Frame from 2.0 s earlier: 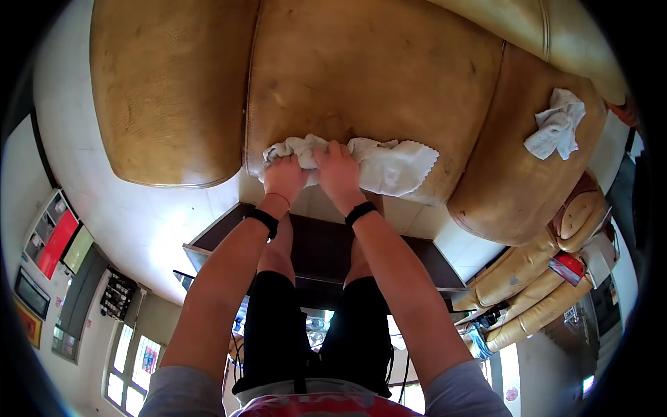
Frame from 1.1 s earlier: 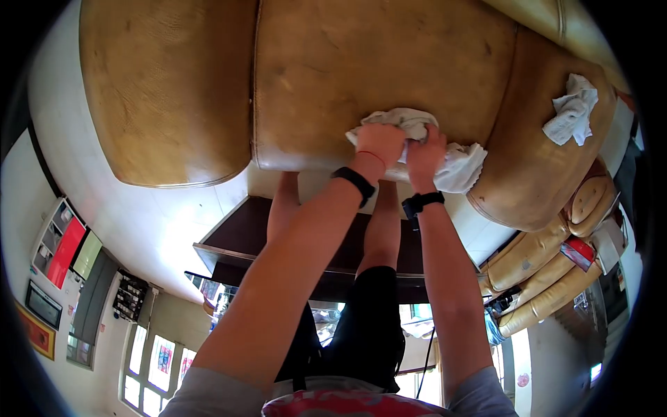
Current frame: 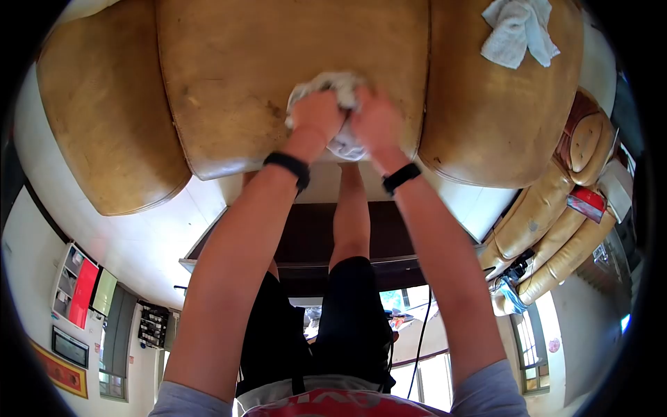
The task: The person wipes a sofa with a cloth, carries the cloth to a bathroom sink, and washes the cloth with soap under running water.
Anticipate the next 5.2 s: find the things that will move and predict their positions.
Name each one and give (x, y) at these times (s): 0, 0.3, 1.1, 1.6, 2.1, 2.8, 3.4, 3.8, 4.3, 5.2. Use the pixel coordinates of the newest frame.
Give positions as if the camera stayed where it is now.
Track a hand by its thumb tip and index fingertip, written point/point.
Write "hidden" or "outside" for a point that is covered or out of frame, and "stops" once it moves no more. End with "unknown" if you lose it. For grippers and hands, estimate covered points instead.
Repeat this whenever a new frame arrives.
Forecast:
white wiping cloth: (336, 104) (377, 80) (270, 157) (340, 75) (371, 134) (213, 156) (198, 158) (145, 64) (181, 7) (192, 91)
left hand: (343, 110)/(329, 108) (394, 91)/(385, 75) (271, 167)/(266, 161) (352, 102)/(343, 82) (378, 158)/(386, 150) (216, 176)/(216, 169) (206, 178)/(199, 167) (154, 83)/(145, 73) (185, 31)/(174, 8) (214, 116)/(201, 96)
right hand: (358, 108)/(360, 97) (410, 93)/(412, 76) (289, 179)/(294, 166) (368, 100)/(373, 81) (395, 170)/(402, 157) (244, 179)/(246, 167) (219, 181)/(223, 163) (170, 77)/(171, 54) (197, 29)/outside (221, 107)/(216, 82)

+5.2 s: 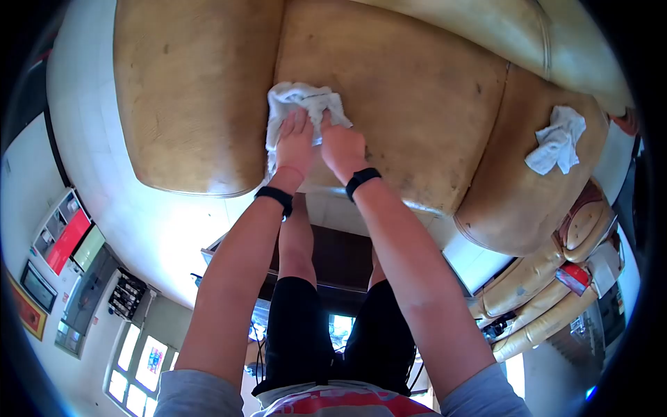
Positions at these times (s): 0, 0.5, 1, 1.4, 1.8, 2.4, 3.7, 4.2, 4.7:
white wiping cloth: (302, 109) (423, 131) (445, 114) (299, 47) (367, 32) (483, 83) (151, 164) (169, 152) (178, 151)
left hand: (314, 140)/(308, 117) (433, 157)/(432, 137) (435, 126)/(442, 119) (290, 74)/(292, 60) (364, 50)/(372, 30) (491, 110)/(496, 92) (158, 180)/(152, 166) (172, 152)/(174, 138) (183, 144)/(185, 133)
right hand: (329, 137)/(328, 112) (448, 162)/(451, 138) (445, 140)/(466, 120) (307, 69)/(308, 39) (409, 68)/(411, 48) (499, 111)/(504, 92) (168, 172)/(164, 159) (166, 146)/(166, 134) (168, 144)/(171, 134)

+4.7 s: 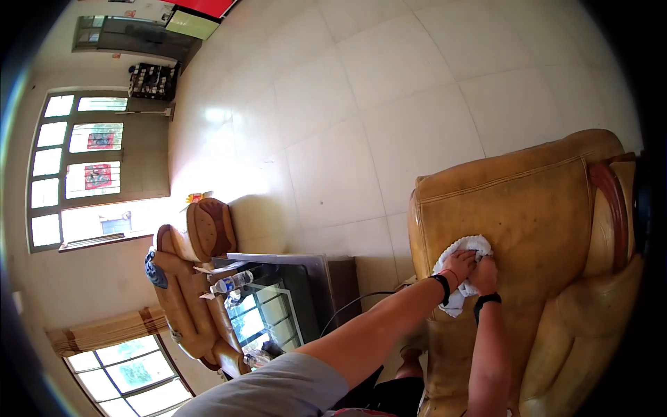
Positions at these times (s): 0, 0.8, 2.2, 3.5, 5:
white wiping cloth: (461, 263) (412, 372) (208, 402) outside hidden
left hand: (468, 270)/(473, 264) (414, 378)/(424, 376) (214, 376)/(211, 360) (158, 13)/(160, 16) unknown
right hand: (472, 264)/(477, 261) (417, 385)/(427, 382) outside unknown

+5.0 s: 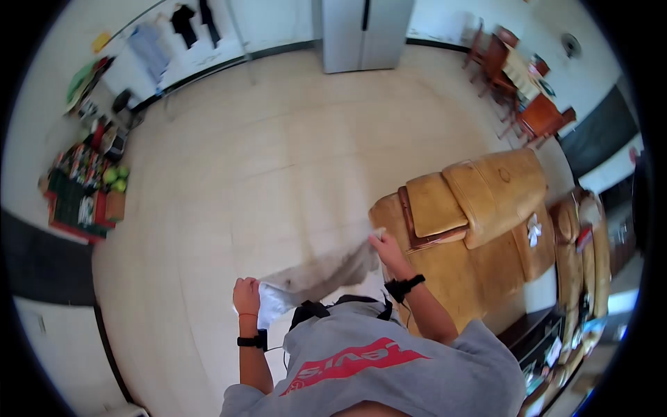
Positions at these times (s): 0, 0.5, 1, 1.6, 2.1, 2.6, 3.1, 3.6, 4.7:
white wiping cloth: (321, 277) (396, 174) (435, 96) (479, 80) (521, 92) (554, 110) (577, 132) (589, 143) (606, 157)
left hand: (257, 283)/(255, 284) (317, 158)/(315, 160) (390, 79)/(382, 81) (467, 77)/(470, 77) (510, 86)/(510, 85) (544, 100)/(545, 100) (571, 122)/(573, 124) (583, 135)/(584, 135) (605, 153)/(606, 153)
right hand: (371, 237)/(371, 243) (442, 189)/(436, 189) (441, 92)/(438, 94) (492, 87)/(491, 87) (530, 97)/(528, 96) (561, 118)/(561, 117) (583, 143)/(582, 143) (595, 150)/(594, 152) (606, 159)/(606, 159)

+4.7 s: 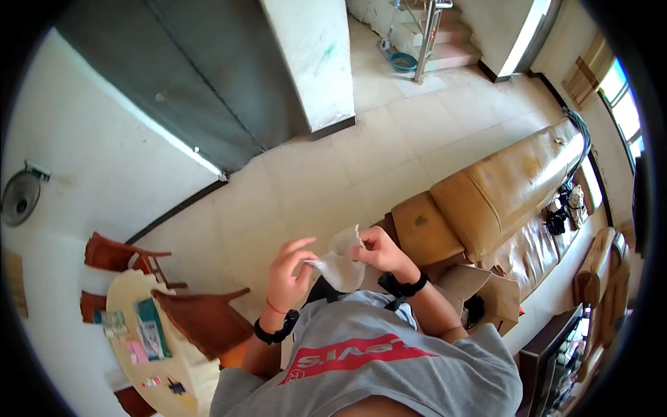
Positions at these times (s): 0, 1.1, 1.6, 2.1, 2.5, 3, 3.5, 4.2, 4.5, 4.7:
white wiping cloth: (341, 263) (405, 18) outside outside outside outside outside outside outside outside
left hand: (311, 260)/(312, 258) (394, 14)/(396, 13) outside outside outside outside outside outside outside outside
right hand: (352, 252)/(349, 253) (413, 26)/(414, 23) outside outside outside outside outside outside outside outside

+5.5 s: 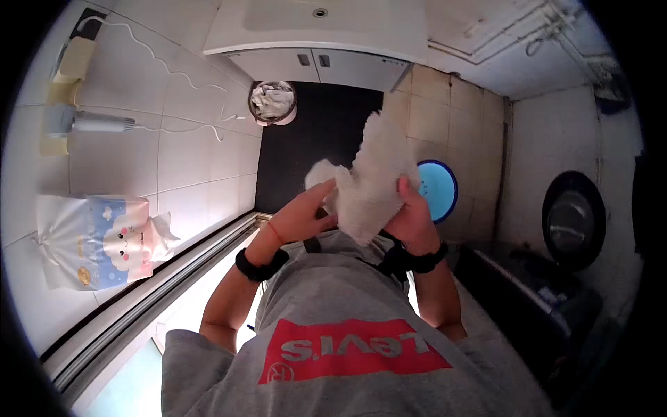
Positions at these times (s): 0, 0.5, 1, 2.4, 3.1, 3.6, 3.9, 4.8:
white wiping cloth: (370, 177) (342, 37) outside (302, 3) outside stops
left hand: (341, 221)/(342, 184) (305, 31)/(316, 26) outside (283, 10)/(291, 6) outside outside outside outside/(295, 3)
right hand: (409, 173)/(373, 161) (380, 27)/(368, 33) outside outside outside outside outside outside

